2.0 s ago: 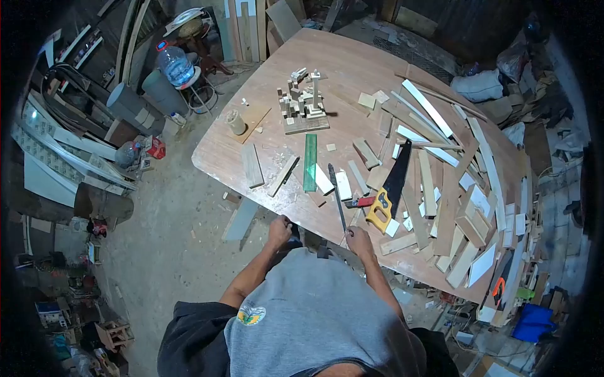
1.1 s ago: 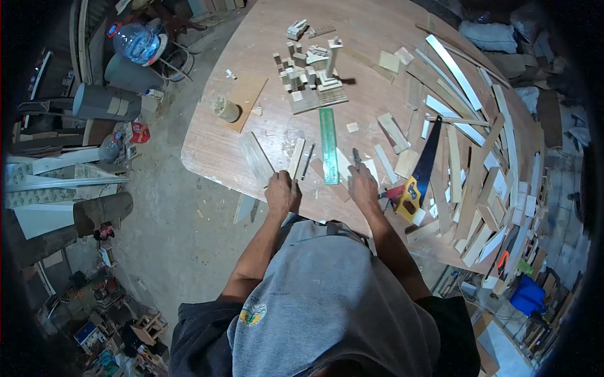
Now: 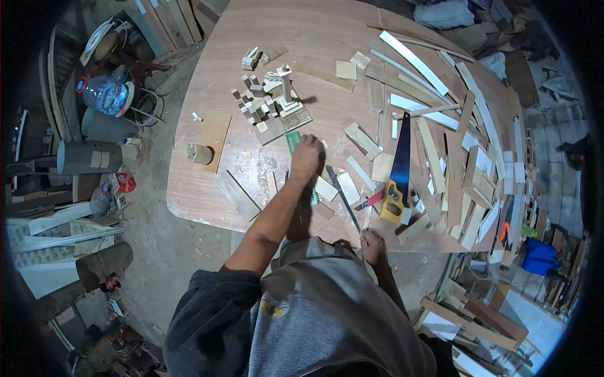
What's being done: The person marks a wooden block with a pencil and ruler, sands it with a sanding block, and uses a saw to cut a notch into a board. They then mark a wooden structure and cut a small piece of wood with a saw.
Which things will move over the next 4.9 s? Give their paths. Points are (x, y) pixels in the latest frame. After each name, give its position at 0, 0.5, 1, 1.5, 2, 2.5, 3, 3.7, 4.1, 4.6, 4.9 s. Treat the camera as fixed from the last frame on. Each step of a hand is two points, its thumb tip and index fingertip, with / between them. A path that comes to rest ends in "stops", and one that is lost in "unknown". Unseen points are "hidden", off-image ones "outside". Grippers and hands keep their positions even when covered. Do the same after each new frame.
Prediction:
small square wooden block: (323, 144) (320, 154) (323, 205) hidden hidden hidden hidden (247, 160) (268, 167) (282, 158) (231, 108)
left hand: (318, 150)/(317, 146) (324, 155)/(322, 149) (319, 204)/(318, 203) (245, 165)/(251, 166) (230, 159)/(239, 145) (239, 143)/(245, 143) (234, 139)/(234, 131) (240, 159)/(241, 154) (263, 164)/(267, 154) (276, 149)/(278, 148) (223, 103)/(226, 99)
right hand: (362, 238)/(363, 233) (384, 245)/(385, 240) (323, 217)/(320, 196) (259, 180)/(257, 164) (249, 159)/(254, 147) (242, 154)/(247, 138) (256, 178)/(259, 166) (273, 195)/(279, 185) (278, 176)/(281, 171) (282, 152)/(283, 150) (286, 150)/(286, 146)

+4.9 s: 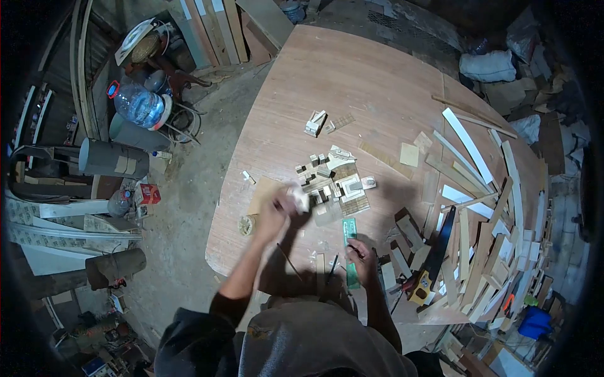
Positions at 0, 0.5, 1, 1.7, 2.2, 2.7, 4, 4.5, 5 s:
small square wooden block: (299, 199) hidden hidden hidden (267, 146) (306, 269) (378, 311) (373, 304) (389, 292)
left hand: (295, 200)/(297, 192) (303, 157)/(305, 154) (304, 160)/(306, 157) (304, 162)/(307, 158) (268, 149)/(268, 145) (308, 269)/(310, 263) (378, 308)/(376, 304) (372, 300)/(371, 297) (387, 296)/(386, 288)
right hand: (348, 250)/(347, 242) (354, 270)/(355, 265) (356, 267)/(358, 264) (356, 270)/(358, 266) (355, 277)/(357, 273) (344, 282)/(347, 277) (383, 308)/(382, 310) (379, 301)/(380, 303) (394, 292)/(393, 296)

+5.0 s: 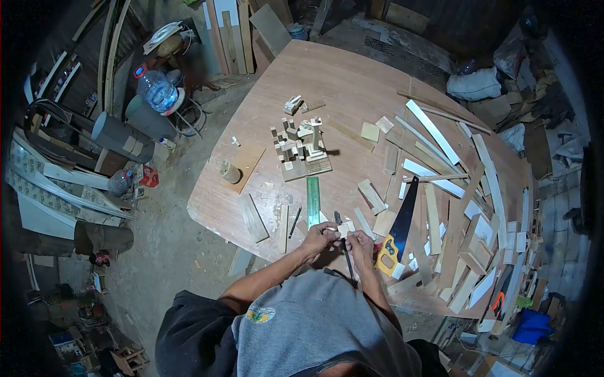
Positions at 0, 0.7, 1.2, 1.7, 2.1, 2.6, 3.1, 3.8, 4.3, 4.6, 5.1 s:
small square wooden block: (343, 231) (339, 225) (331, 240) (315, 247) (307, 203) (309, 169) (305, 168) (302, 168) (301, 169) (301, 169) (296, 170)
left hand: (339, 233)/(339, 228) (339, 232)/(340, 218) (331, 245)/(331, 235) (313, 242)/(312, 237) (303, 208)/(302, 199) (288, 187)/(287, 181) (294, 193)/(298, 168) (292, 189)/(295, 171) stops
right hand: (348, 232)/(348, 238) (346, 230)/(344, 233) (336, 239)/(335, 236) (319, 245)/(319, 239) (312, 207)/(312, 202) (312, 172)/(313, 169) (309, 169)/(309, 169) (302, 169)/(307, 163) (303, 173)/(307, 167) (304, 171)/(308, 165) (298, 166)/(304, 162)

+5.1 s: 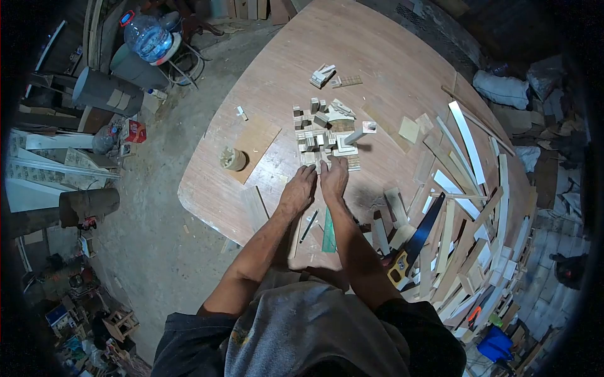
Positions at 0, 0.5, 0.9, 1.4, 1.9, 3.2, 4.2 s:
left hand: (308, 192)/(315, 172) (307, 191)/(313, 173) (307, 193)/(313, 173) (309, 192)/(316, 173) (311, 191)/(318, 172) (320, 179)/(327, 163) (312, 179)/(324, 163)
right hand: (323, 162)/(330, 157) (328, 169)/(333, 157) (324, 164)/(330, 158) (327, 171)/(332, 164) (328, 171)/(331, 163) (332, 173)/(335, 163) (397, 235)/(396, 236)

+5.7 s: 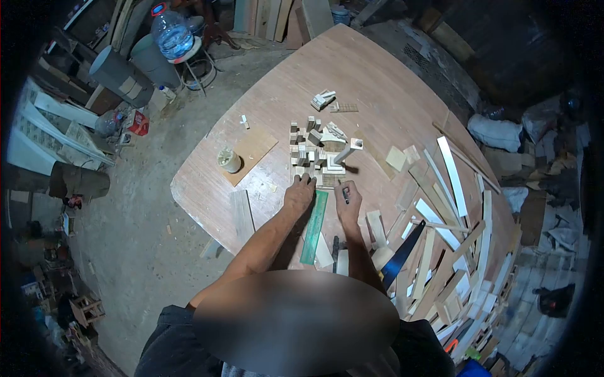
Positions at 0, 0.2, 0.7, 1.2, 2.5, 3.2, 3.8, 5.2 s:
small square wooden block: (316, 180) (318, 180) (317, 180) (316, 180) (318, 178) (317, 180) (317, 180) (306, 194)
dark pencil: (343, 192) (335, 191) (331, 190) (328, 189) (330, 211) (328, 188) (328, 188) (321, 235)
left hand: (308, 190)/(313, 180) (309, 191)/(314, 179) (308, 190)/(313, 179) (308, 191)/(313, 179) (314, 184)/(312, 184) (310, 187)/(313, 182) (311, 186)/(312, 183) (304, 193)/(303, 188)
right hand: (338, 186)/(338, 185) (330, 182)/(329, 177) (324, 182)/(325, 177) (322, 182)/(324, 176) (326, 203)/(331, 197) (323, 184)/(324, 177) (322, 185)/(324, 179) (316, 240)/(327, 229)

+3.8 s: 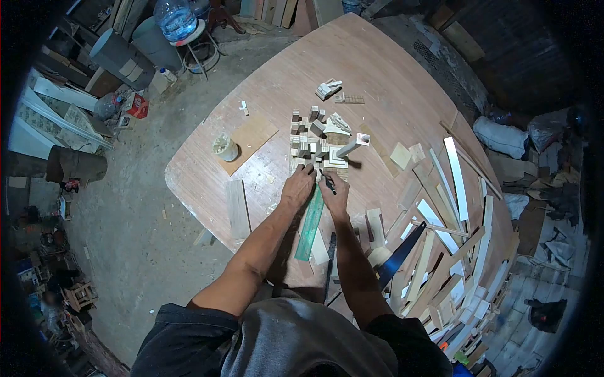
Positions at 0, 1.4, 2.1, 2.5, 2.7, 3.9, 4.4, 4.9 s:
small square wooden block: (317, 173) (305, 188) (290, 240) (303, 251) (306, 250) (246, 215) (295, 248) (311, 255)
green plastic ruler: (310, 223) (318, 215) (305, 275) (305, 284) (305, 282) (245, 247) (279, 284) (295, 291)
dark pencil: (328, 183) (318, 232) (316, 292) (312, 301) (310, 301) (256, 261) (298, 279) (315, 286)
left hand: (311, 179)/(311, 176) (303, 187)/(302, 181) (288, 249)/(287, 231) (296, 258)/(299, 241) (298, 257)/(301, 240) (238, 219)/(242, 208) (284, 250)/(291, 236) (301, 257)/(309, 245)
right hand: (322, 180)/(325, 173) (312, 237)/(325, 225) (309, 295)/(321, 282) (306, 301)/(321, 291) (305, 299)/(320, 289) (248, 268)/(257, 254) (289, 266)/(298, 257) (305, 272)/(311, 264)

